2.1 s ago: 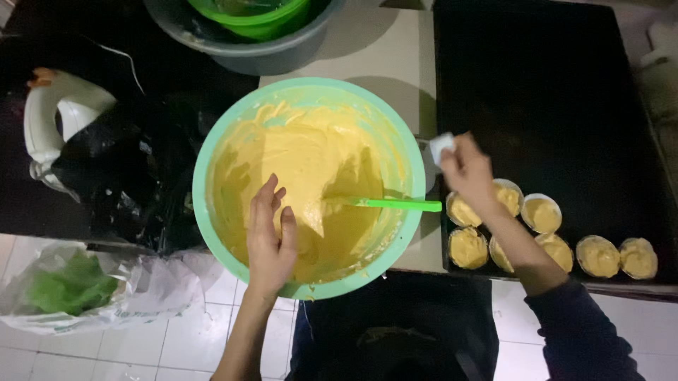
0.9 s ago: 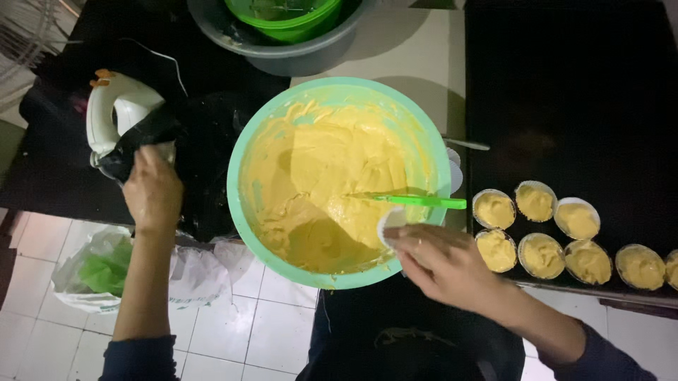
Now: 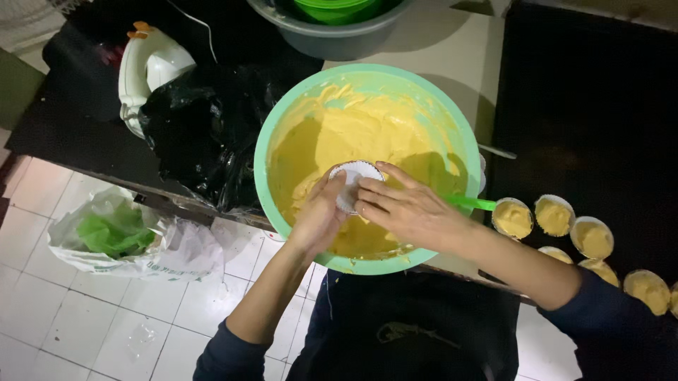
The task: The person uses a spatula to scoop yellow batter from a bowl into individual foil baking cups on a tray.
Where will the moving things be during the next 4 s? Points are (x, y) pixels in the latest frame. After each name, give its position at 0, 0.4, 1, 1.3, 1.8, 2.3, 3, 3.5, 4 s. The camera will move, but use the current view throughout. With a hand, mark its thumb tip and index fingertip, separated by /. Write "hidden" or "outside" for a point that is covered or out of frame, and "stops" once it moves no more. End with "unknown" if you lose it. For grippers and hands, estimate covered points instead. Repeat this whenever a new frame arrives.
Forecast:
green spatula: (458, 201) (401, 190) (393, 216) (371, 221) (423, 165) (411, 180) (373, 223) (403, 187) (413, 180)
white paper cupcake liner: (355, 183) (314, 160) (306, 161) (287, 158) (342, 172) (366, 168) (315, 163) (312, 163) (368, 171)
foil baking cup: (355, 188) (314, 162) (306, 163) (287, 159) (343, 174) (367, 171) (315, 165) (312, 165) (368, 173)
left hand: (340, 174)/(352, 169) (296, 152)/(303, 150) (287, 154)/(292, 147) (264, 153)/(268, 144) (315, 163)/(318, 155) (341, 170)/(354, 153) (271, 154)/(299, 144) (266, 159)/(294, 148) (326, 167)/(352, 162)
right hand: (384, 226)/(360, 208) (403, 200)/(407, 187) (406, 203)/(422, 216) (383, 215)/(402, 229) (440, 175)/(438, 158) (451, 188)/(424, 173) (385, 221)/(384, 222) (423, 185)/(409, 179) (446, 179)/(423, 176)

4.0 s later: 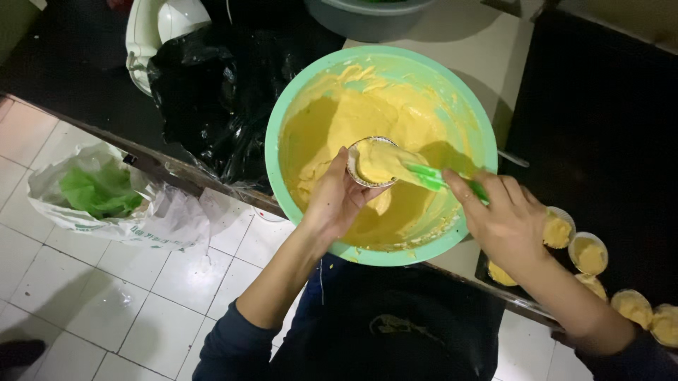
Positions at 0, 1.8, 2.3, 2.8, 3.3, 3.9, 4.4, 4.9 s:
green spatula: (430, 176) (439, 190) stops
white paper cupcake liner: (374, 161) hidden (629, 266) stops
foil baking cup: (374, 163) hidden (629, 266) stops
white paper cupcake liner: hidden hidden hidden hidden (501, 148) (589, 214) (518, 216) (497, 191)
foil baking cup: hidden hidden hidden hidden hidden hidden (222, 90) (190, 100)
left hand: (344, 151)/(371, 149) (326, 188)/(341, 158) (334, 186)/(345, 158) (278, 189)/(288, 161) (184, 109)/(191, 94) (227, 120)/(238, 121) (207, 97)/(206, 79) (169, 110)/(162, 93)
right hand: (468, 178)/(446, 173) (617, 229)/(606, 213) (481, 197)/(477, 193) (465, 176)/(466, 181) (507, 170)/(507, 174) (616, 220)/(615, 221) (537, 218)/(538, 215) (514, 192)/(519, 193)

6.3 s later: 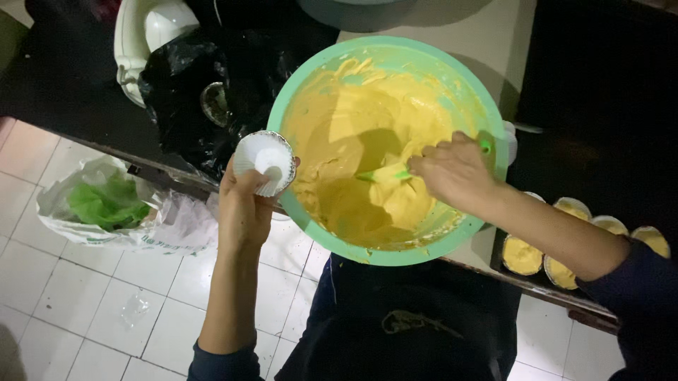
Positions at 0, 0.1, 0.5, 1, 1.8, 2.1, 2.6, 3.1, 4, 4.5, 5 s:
green spatula: (403, 175) (399, 189) (380, 189) (468, 140) (438, 179) (446, 164) (383, 210) (382, 143) (429, 176) (445, 167) (445, 167)
white paper cupcake liner: (264, 163) (258, 165) (240, 164) (379, 170) (377, 165) (339, 154) (264, 152) (273, 151) (354, 154) (491, 209) outside
foil baking cup: (265, 164) (259, 166) (241, 165) (379, 173) (377, 167) (339, 155) (264, 153) (273, 152) (354, 156) (491, 209) outside
left hand: (266, 178)/(260, 145) (261, 181)/(253, 149) (242, 185)/(231, 152) (367, 180)/(368, 152) (355, 154)/(375, 148) (305, 147)/(337, 139) (227, 146)/(260, 130) (232, 147)/(262, 130) (320, 149)/(349, 136) (415, 187)/(433, 180) (298, 192)/(332, 172)
right hand: (422, 165)/(429, 178) (410, 180)/(417, 191) (397, 184)/(407, 204) (493, 149)/(482, 164) (481, 196)/(452, 175) (486, 180)/(464, 164) (398, 204)/(397, 213) (402, 146)/(392, 162) (438, 189)/(434, 143) (498, 244)/(473, 170) outside

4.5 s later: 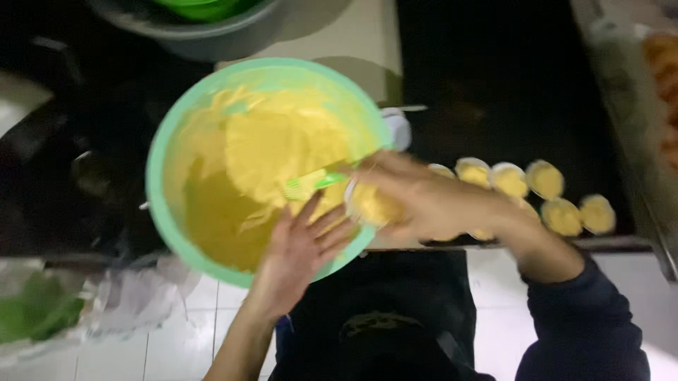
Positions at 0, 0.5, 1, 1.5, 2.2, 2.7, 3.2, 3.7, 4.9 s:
green spatula: (328, 179) (328, 179) (328, 179) (328, 179) (328, 179) (328, 179) (328, 179) (328, 179) (263, 85)
white paper cupcake liner: (373, 201) (588, 160) (581, 168) (574, 176) stops
foil baking cup: (373, 201) (588, 160) (581, 168) (574, 176) stops
white paper cupcake liner: hidden hidden hidden hidden hidden (397, 101) (314, 169) (268, 204) (147, 253)
foil baking cup: (89, 171) (89, 171) (89, 171) (89, 171) (89, 171) (80, 163) (239, 197) (275, 208) (148, 254)
left hand: (283, 208)/(319, 189) (193, 242)/(226, 210) (153, 253)/(169, 205) (139, 260)/(156, 211) (44, 196)/(24, 176) (66, 160)/(56, 164) (197, 216)/(196, 196) (265, 206)/(267, 185) (144, 259)/(149, 233)
right hand: (389, 232)/(342, 171) (576, 185)/(582, 140) (549, 175)/(527, 153) (403, 135)/(399, 130) (363, 131)/(364, 126) (397, 114)/(402, 105) (331, 200)/(333, 188) (289, 245)/(283, 229) (287, 89)/(261, 90)

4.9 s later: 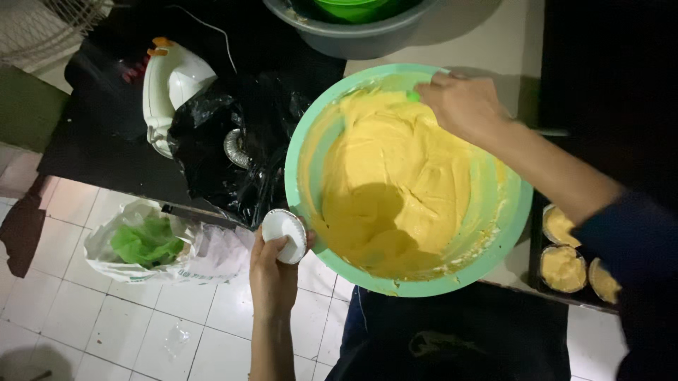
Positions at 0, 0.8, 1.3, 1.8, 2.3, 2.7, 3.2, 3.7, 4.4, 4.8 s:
green spatula: (413, 96) (463, 105) (486, 177) (362, 203) (416, 182) (388, 221) (472, 142) (480, 168) (435, 216) (411, 235)
white paper cupcake liner: (284, 235) (285, 237) (286, 240) (284, 237) (295, 229) (273, 222) (379, 188) (411, 182) (340, 175) (301, 173)
foil baking cup: (285, 236) (286, 238) (287, 241) (285, 238) (297, 230) (274, 224) (379, 190) (411, 184) (340, 176) (301, 174)
left hand: (284, 240)/(287, 217) (287, 243)/(287, 222) (287, 244)/(280, 219) (285, 242)/(279, 218) (291, 234)/(289, 212) (271, 233)/(264, 210) (364, 195)/(360, 172) (399, 191)/(404, 166) (313, 171)/(339, 153) (267, 176)/(295, 156)
right hand: (436, 103)/(408, 100) (489, 101)/(488, 106) (521, 179)/(535, 183) (382, 205)/(386, 218) (452, 175)/(436, 178) (409, 223)/(406, 223) (501, 161)/(492, 141) (517, 181)/(509, 170) (462, 221)/(453, 218) (431, 233)/(434, 243)

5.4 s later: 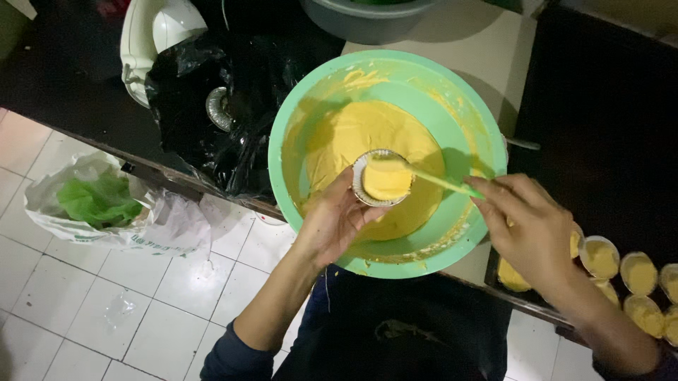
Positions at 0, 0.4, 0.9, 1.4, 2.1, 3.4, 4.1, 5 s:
green spatula: (440, 181) (461, 193) (449, 192) stops
white paper cupcake liner: (382, 177) (376, 169) (410, 190) (631, 214) (566, 195) (548, 198) stops
foil baking cup: (382, 179) (376, 170) (410, 191) (631, 214) (566, 195) (548, 198) stops
white paper cupcake liner: hidden hidden hidden hidden hidden (520, 148) (598, 248) (399, 221)
foil baking cup: (220, 108) (220, 108) (220, 108) (220, 108) (220, 108) (220, 108) (220, 94) (394, 220)
left hand: (354, 169)/(376, 160) (349, 165)/(369, 155) (374, 177)/(397, 170) (333, 186)/(329, 173) (230, 122)/(224, 108) (211, 136)/(215, 114) (225, 92)/(207, 88) (386, 211)/(400, 192)
right hand: (478, 196)/(469, 181) (523, 200)/(497, 193) (442, 205)/(432, 149) (591, 246)/(614, 176) (548, 201)/(568, 178) (530, 147)/(530, 138) (631, 250)/(623, 245) (407, 262)/(411, 249)

